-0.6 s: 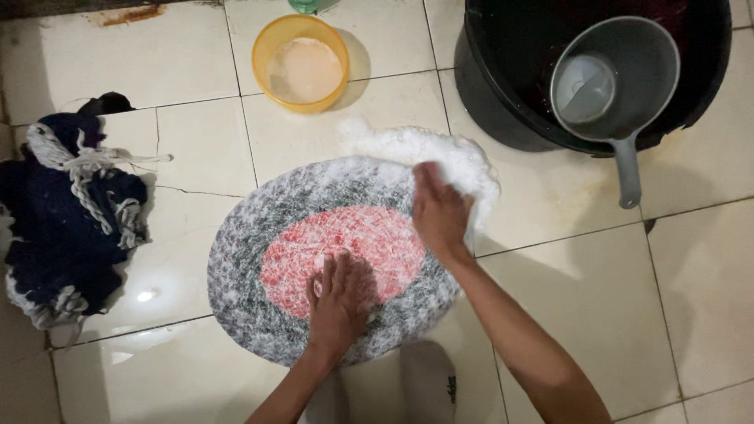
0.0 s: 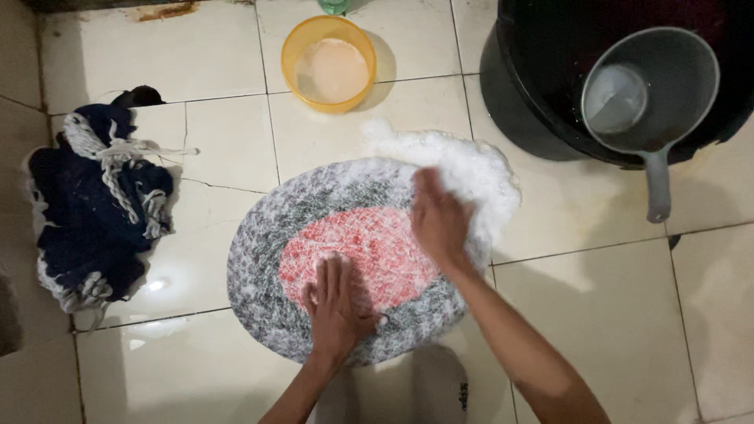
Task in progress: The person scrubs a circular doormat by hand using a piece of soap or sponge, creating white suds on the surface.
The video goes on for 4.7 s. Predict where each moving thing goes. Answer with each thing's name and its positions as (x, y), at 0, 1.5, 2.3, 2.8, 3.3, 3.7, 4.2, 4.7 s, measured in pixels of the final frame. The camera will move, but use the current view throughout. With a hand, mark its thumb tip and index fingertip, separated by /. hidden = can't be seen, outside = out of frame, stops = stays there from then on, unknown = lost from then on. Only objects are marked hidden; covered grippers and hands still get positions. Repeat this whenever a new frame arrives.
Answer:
oval gray and pink doormat: (358, 260) (358, 260) (358, 260) (361, 260) (364, 243) (370, 240) stops
small pink scrubber: (428, 184) (356, 256) (397, 258) (390, 276) (427, 218) (413, 270) (352, 272) (325, 258)
left hand: (384, 319)/(346, 256) (355, 313)/(302, 274) (326, 303)/(294, 277) (346, 350)/(319, 277) (345, 327)/(328, 267) (342, 314)/(314, 274) (343, 313)/(296, 279) (339, 314)/(296, 277)
right hand: (416, 199)/(415, 173) (346, 268)/(331, 254) (392, 273)/(377, 257) (386, 300)/(376, 274) (413, 240)/(410, 214) (409, 283)/(401, 267) (350, 293)/(336, 267) (326, 275)/(311, 267)

